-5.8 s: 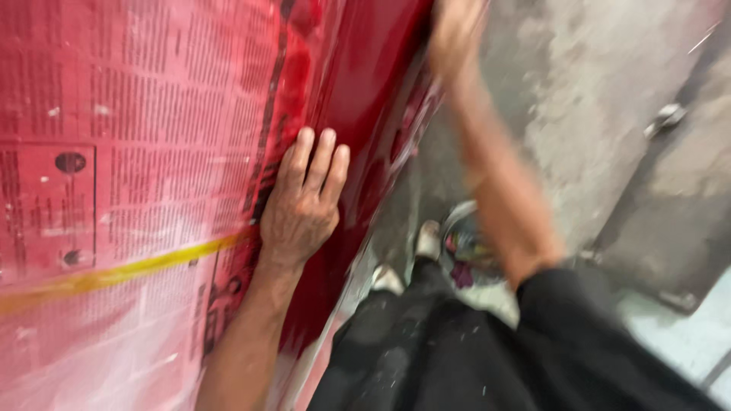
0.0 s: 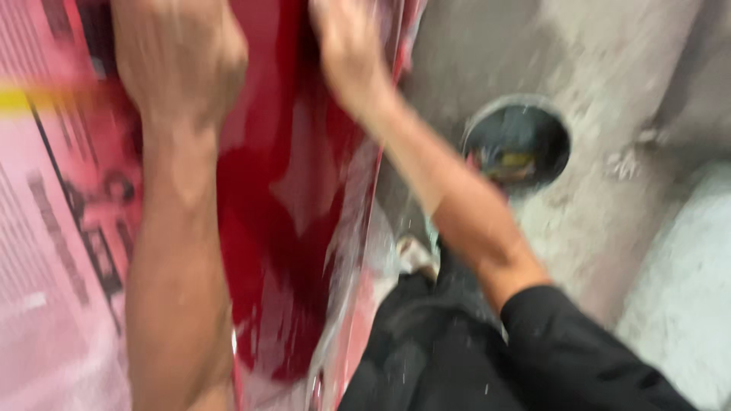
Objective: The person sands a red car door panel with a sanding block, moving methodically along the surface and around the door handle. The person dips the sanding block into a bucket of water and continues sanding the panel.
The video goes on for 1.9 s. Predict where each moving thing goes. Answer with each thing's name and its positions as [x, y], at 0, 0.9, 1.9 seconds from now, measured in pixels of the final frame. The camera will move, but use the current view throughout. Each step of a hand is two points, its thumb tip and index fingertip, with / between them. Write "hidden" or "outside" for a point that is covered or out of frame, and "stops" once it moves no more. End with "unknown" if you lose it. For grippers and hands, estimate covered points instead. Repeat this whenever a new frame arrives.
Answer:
right hand: [318, 10]/outside outside outside

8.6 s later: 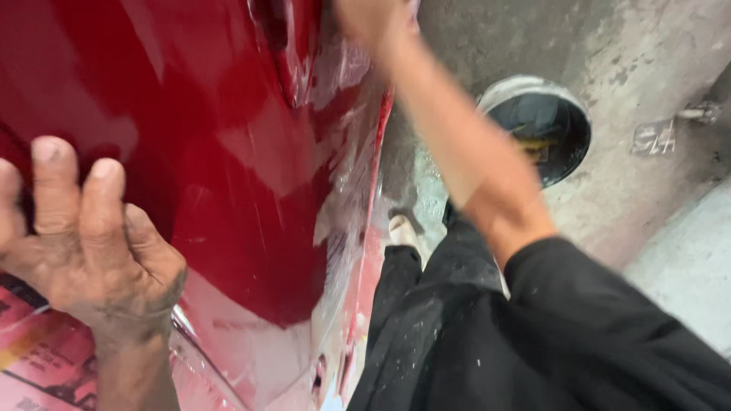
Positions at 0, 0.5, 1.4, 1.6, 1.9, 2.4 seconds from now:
gray sanding block: hidden hidden [332, 61] [337, 36] [331, 68] hidden
left hand: [122, 202]/[112, 165] [104, 204]/[101, 160] [101, 201]/[106, 154] [110, 202]/[117, 151] [116, 207]/[117, 155] [99, 205]/[106, 157]

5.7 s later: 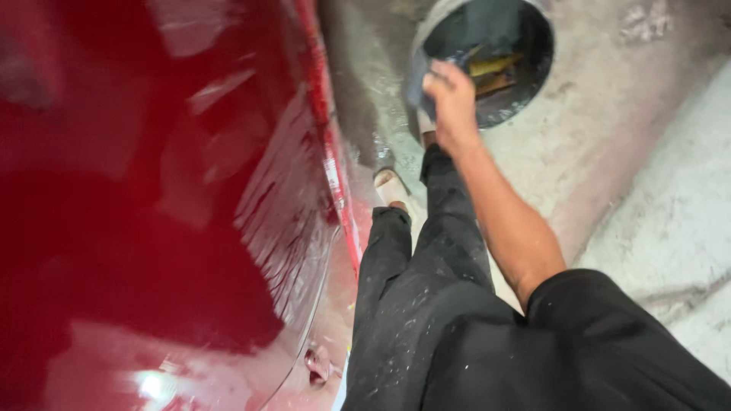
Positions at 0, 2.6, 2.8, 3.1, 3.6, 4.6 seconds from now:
gray sanding block: [421, 87] hidden [441, 66] [218, 198] [313, 88] hidden

